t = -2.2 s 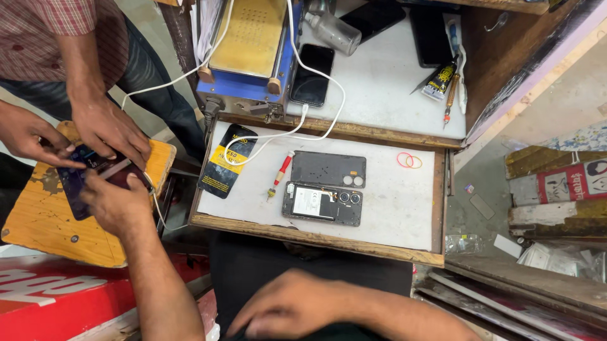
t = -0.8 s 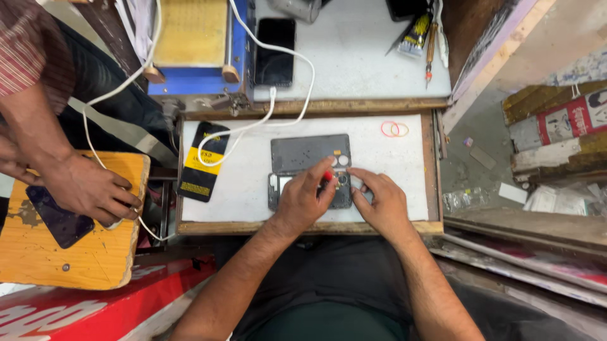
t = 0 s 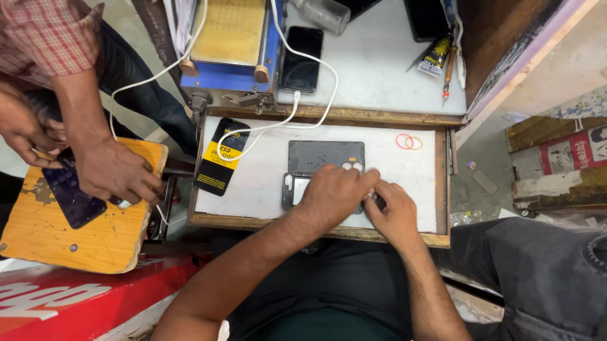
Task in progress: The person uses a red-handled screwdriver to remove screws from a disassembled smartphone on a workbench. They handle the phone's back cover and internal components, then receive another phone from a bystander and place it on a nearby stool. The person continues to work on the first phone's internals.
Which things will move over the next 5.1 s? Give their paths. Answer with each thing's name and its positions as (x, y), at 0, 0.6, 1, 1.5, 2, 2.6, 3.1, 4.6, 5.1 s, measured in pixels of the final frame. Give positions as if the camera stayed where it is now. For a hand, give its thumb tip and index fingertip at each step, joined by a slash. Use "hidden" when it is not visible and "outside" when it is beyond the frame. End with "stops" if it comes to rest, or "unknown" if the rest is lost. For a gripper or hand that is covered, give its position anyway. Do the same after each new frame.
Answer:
red-handled screwdriver: hidden hidden hidden (316, 156) (335, 185) (357, 185) hidden hidden (357, 187)
left hand: (365, 188)/(366, 181) (365, 185)/(365, 165) (361, 188)/(362, 174) (323, 158)/(313, 140) (340, 192)/(337, 171) (359, 193)/(359, 173) (369, 198)/(373, 181) (368, 198)/(374, 187) (362, 196)/(359, 171)
right hand: (367, 200)/(367, 181) (363, 201)/(363, 188) (364, 200)/(362, 185) (342, 177)/(343, 162) (355, 159)/(348, 147) (382, 189)/(377, 181) (382, 193)/(377, 183) (368, 204)/(368, 193) (366, 204)/(364, 193)

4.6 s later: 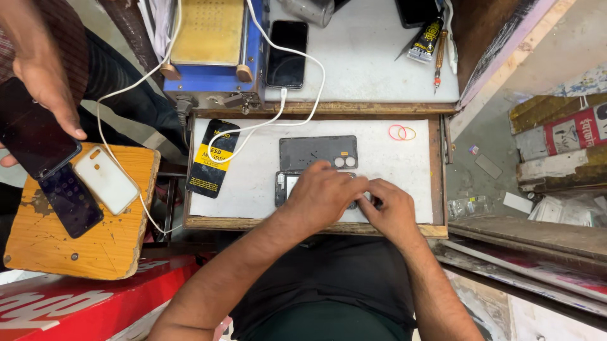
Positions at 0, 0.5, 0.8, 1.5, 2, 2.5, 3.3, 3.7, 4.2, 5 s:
red-handled screwdriver: hidden (341, 184) (323, 183) hidden hidden (328, 172) (318, 173) (337, 192) (347, 189) hidden
left hand: (359, 194)/(364, 183) (352, 192)/(347, 167) (338, 189)/(328, 163) (347, 198)/(366, 184) (360, 197)/(372, 180) (340, 176)/(331, 150) (328, 179)/(319, 151) (350, 201)/(345, 168) (358, 197)/(353, 169) (360, 195)/(366, 192)
right hand: (361, 199)/(361, 188) (358, 200)/(356, 188) (357, 197)/(354, 188) (363, 195)/(363, 188) (362, 194)/(364, 185) (364, 192)/(360, 181) (365, 156)/(354, 146) (375, 199)/(362, 185) (373, 199)/(360, 187) (369, 203)/(363, 188)

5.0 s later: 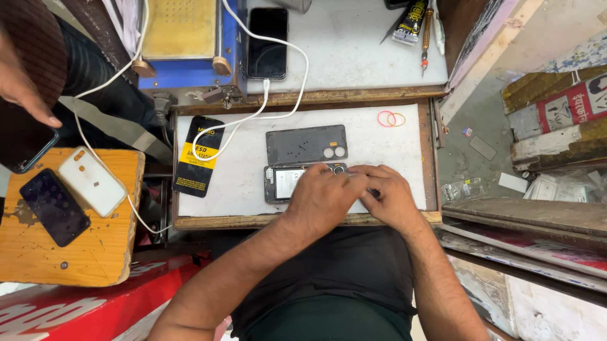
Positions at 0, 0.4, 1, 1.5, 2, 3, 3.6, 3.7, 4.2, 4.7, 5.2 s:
red-handled screwdriver: hidden hidden hidden hidden hidden hidden (363, 195) (364, 189) (347, 181) (332, 174) (319, 168)
left hand: (350, 186)/(355, 182) (352, 198)/(379, 187) (349, 188)/(361, 175) (359, 188)/(370, 181) (357, 189)/(366, 179) (356, 187)/(361, 177) (364, 201)/(370, 200) (363, 200)/(374, 195) (351, 191)/(366, 183) (352, 190)/(363, 179) (327, 169)/(315, 151)

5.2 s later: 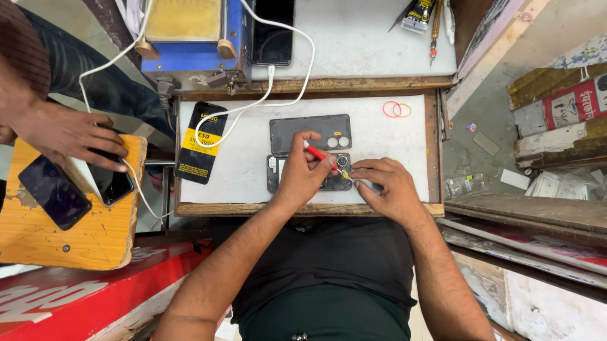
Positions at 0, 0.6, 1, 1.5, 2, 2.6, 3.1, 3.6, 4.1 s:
red-handled screwdriver: (322, 157) (311, 156) (308, 157) (316, 160) (322, 166) (325, 164) (327, 163) (301, 172) hidden
left hand: (331, 158)/(319, 140) (319, 156)/(306, 138) (316, 157)/(302, 139) (328, 164)/(315, 141) (334, 171)/(321, 144) (351, 177)/(371, 159) (342, 169)/(329, 143) (315, 176)/(299, 151) (324, 186)/(323, 173)
right hand: (358, 185)/(353, 175) (353, 185)/(352, 180) (356, 191)/(354, 185) (389, 180)/(393, 176) (399, 164)/(396, 156) (362, 173)/(363, 166) (358, 179)/(353, 173) (358, 185)/(351, 181) (356, 184)/(350, 180)

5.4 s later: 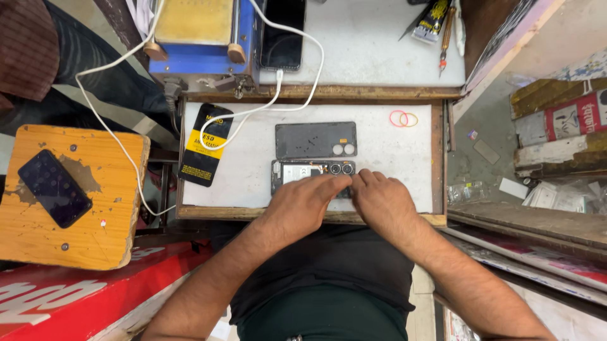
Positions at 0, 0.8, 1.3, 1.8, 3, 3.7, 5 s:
left hand: (332, 195)/(345, 179) (337, 192)/(342, 172) (342, 194)/(337, 171) (321, 175)/(306, 151) (348, 205)/(367, 190) (364, 197)/(370, 189) (321, 171)/(306, 155)
right hand: (359, 196)/(362, 188) (360, 185)/(363, 178) (318, 141)/(320, 134) (339, 187)/(337, 173) (367, 188)/(360, 176) (365, 201)/(363, 189) (349, 203)/(350, 189)

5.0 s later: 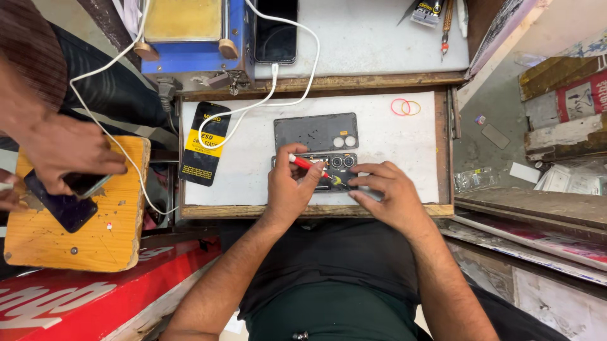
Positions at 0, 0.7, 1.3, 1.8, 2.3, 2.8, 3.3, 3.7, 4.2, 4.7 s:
red-handled screwdriver: (309, 167) (262, 163) (289, 161) (271, 148) (282, 152) (283, 147) (229, 159) (234, 163) (249, 171) (249, 171)
disassembled smartphone with exposed battery: (315, 173) (315, 173) (315, 173) (315, 173) (315, 173) (315, 173) (315, 173) (315, 173) (313, 174) (327, 182)
left hand: (321, 165)/(305, 150) (273, 163)/(267, 139) (311, 159)/(315, 157) (290, 144)/(293, 139) (305, 147)/(308, 147) (300, 144)/(297, 140) (239, 158)/(238, 155) (238, 172)/(228, 151) (282, 185)/(267, 169) (281, 187)/(279, 164)
right hand: (351, 197)/(351, 182) (331, 156)/(329, 152) (319, 161)/(318, 156) (318, 139)/(318, 135) (313, 147)/(312, 142) (325, 139)/(323, 133) (381, 158)/(376, 151) (365, 166)/(364, 158) (352, 188)/(357, 169) (349, 178)/(358, 149)

